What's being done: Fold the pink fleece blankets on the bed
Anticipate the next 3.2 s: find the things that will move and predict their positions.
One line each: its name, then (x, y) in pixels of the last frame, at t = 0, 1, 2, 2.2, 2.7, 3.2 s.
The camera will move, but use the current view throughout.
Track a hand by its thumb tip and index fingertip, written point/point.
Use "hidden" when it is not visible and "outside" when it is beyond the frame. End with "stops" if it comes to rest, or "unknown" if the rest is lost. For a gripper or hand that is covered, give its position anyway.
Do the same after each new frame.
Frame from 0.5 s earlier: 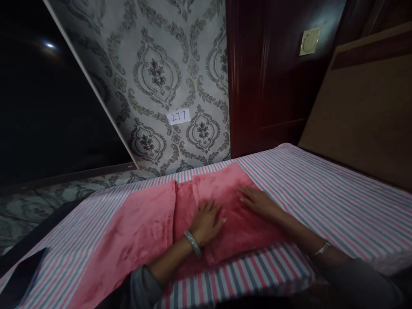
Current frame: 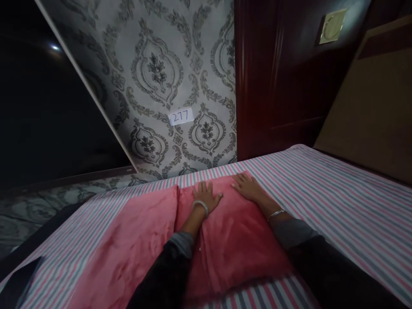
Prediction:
pink fleece blanket: (185, 236) (186, 234) (188, 226) (188, 230) (189, 232) (189, 235)
left hand: (222, 192)/(211, 182) (217, 191)/(209, 182) (261, 215)/(248, 196) (242, 216)/(231, 198) (258, 232)/(246, 207) (261, 268)/(246, 229)
right hand: (231, 182)/(230, 174) (235, 182)/(234, 175) (273, 184)/(261, 178) (275, 184)/(259, 177) (295, 186)/(271, 176) (294, 201)/(270, 189)

